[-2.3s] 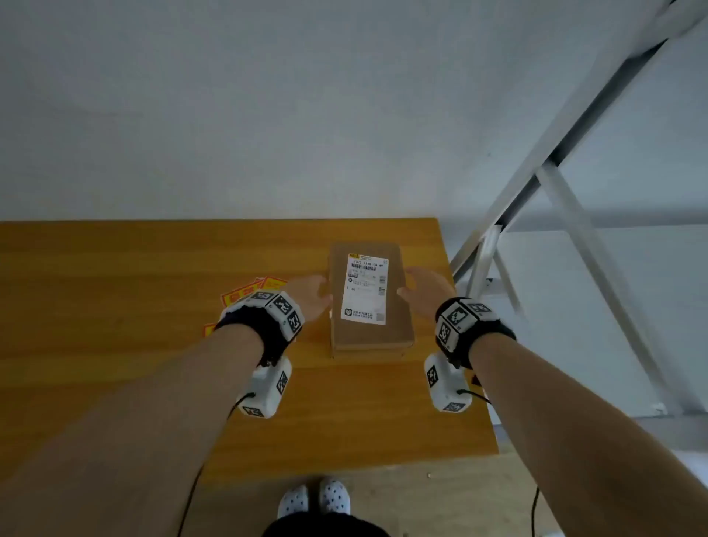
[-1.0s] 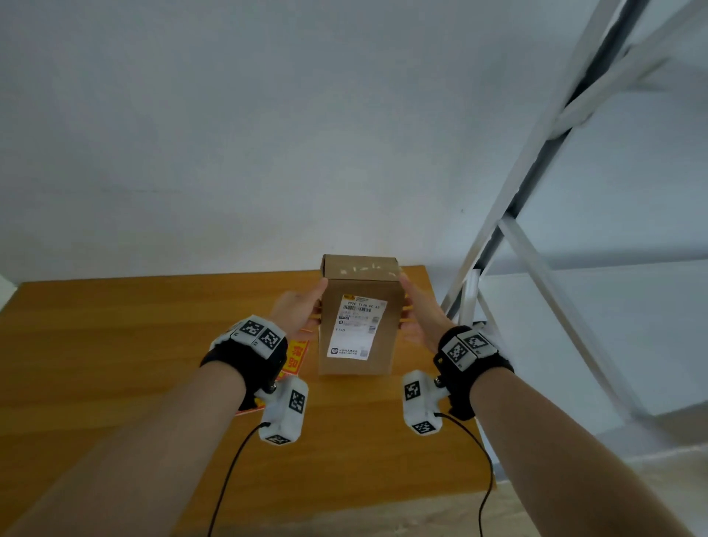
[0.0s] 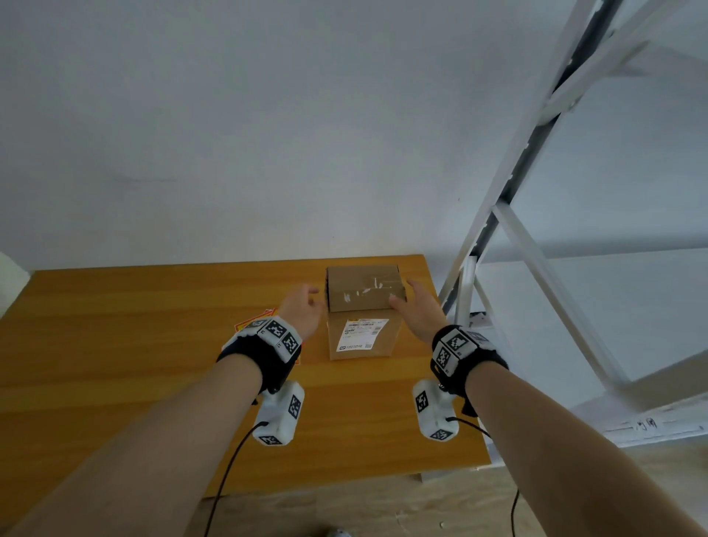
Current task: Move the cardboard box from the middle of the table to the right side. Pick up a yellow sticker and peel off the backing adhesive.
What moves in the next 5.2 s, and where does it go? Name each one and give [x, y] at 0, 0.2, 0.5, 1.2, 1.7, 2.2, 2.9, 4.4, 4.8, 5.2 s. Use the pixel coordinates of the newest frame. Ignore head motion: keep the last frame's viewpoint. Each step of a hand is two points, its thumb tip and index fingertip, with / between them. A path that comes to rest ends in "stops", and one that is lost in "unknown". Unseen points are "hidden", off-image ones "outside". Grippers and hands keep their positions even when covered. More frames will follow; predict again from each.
yellow fragile sticker: [250, 375] [250, 375] [250, 375] [250, 375] [245, 368] [245, 368] [236, 352] [231, 335] [228, 344] [219, 349]
white backing paper: hidden hidden hidden hidden hidden hidden hidden [191, 341] [186, 349] [173, 355]
left hand: [323, 298]/[318, 289] [300, 288]/[300, 274] [243, 296]/[249, 278] [175, 370]/[187, 354] [209, 396]/[224, 374] [217, 407]/[232, 386] [200, 358]/[206, 344] [212, 299]/[216, 314] [213, 309]/[216, 317] [215, 314]/[218, 322]
right hand: [390, 296]/[406, 275] [371, 286]/[381, 261] [316, 285]/[317, 264] [235, 356]/[240, 338] [255, 377]/[264, 350] [255, 367]/[261, 342] [251, 347]/[251, 342] [216, 318]/[212, 315] [220, 316]/[221, 319] [213, 319]/[216, 323]

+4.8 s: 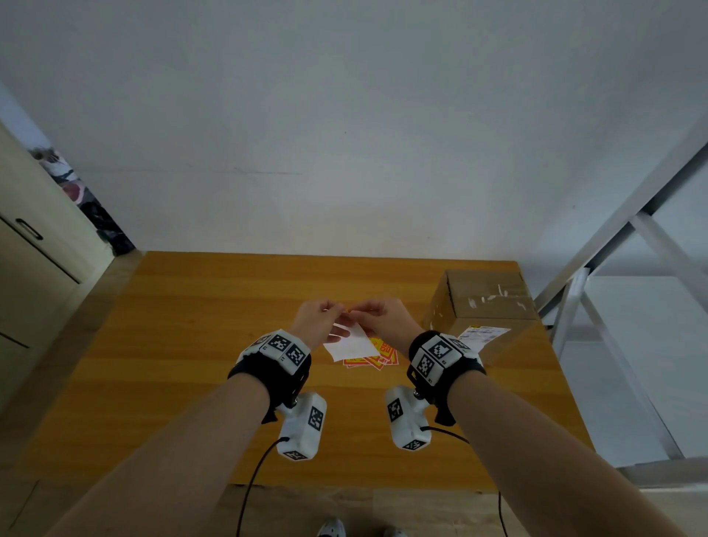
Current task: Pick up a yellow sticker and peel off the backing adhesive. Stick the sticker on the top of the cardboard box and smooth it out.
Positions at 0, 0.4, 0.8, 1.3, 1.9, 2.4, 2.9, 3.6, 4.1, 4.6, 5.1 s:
yellow fragile sticker: [351, 340] [344, 344] [351, 327] [359, 336] [371, 331] [366, 327] [377, 289] [391, 274] [439, 263] [495, 271] [498, 285]
white backing paper: [351, 345] [342, 350] [344, 330] [334, 349] [327, 372] [325, 371] [343, 367] stops
left hand: [342, 304]/[348, 313] [344, 309]/[349, 318] [333, 326]/[334, 330] [308, 360]/[308, 363] [296, 384]/[297, 387] [320, 349]/[321, 348] [373, 288]/[380, 281] [379, 254]/[377, 252] [411, 260]/[412, 245] [479, 293]/[469, 253] [479, 304]/[451, 258]
right hand: [350, 312]/[346, 315] [346, 315]/[347, 319] [368, 315]/[364, 318] [379, 322]/[376, 327] [385, 321]/[384, 325] [381, 314]/[376, 322] [389, 279]/[383, 284] [403, 258]/[399, 254] [465, 275]/[467, 271] [519, 283]/[520, 280] [513, 295]/[523, 286]

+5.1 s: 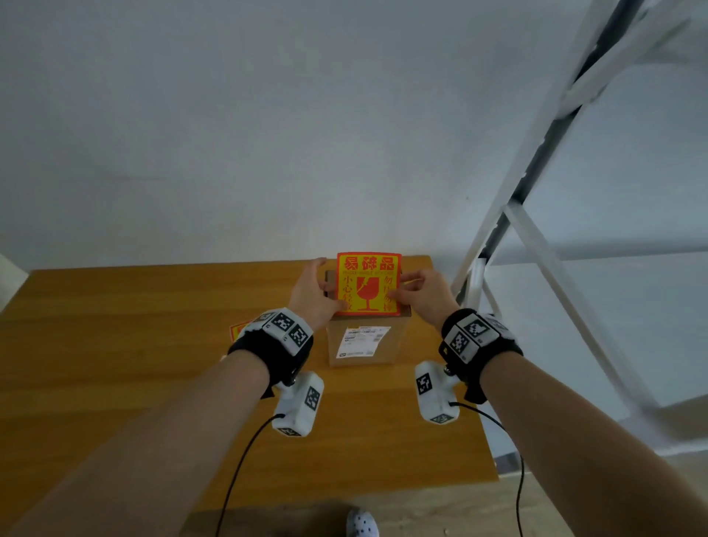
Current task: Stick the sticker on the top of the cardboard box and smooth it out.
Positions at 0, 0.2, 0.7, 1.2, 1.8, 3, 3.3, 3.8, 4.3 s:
left hand: [350, 304]/[326, 258] [351, 305]/[327, 262] [349, 307]/[327, 263] [351, 307]/[326, 266] [368, 291]/[358, 265] [346, 352]/[346, 318] [359, 318]/[356, 283] [362, 289]/[361, 263] [346, 298]/[345, 268]
right hand: [387, 292]/[398, 281] [386, 293]/[398, 281] [386, 295]/[397, 281] [385, 295]/[399, 280] [374, 283]/[378, 262] [384, 336]/[379, 308] [380, 314]/[375, 281] [372, 290]/[366, 267] [386, 285]/[383, 264]

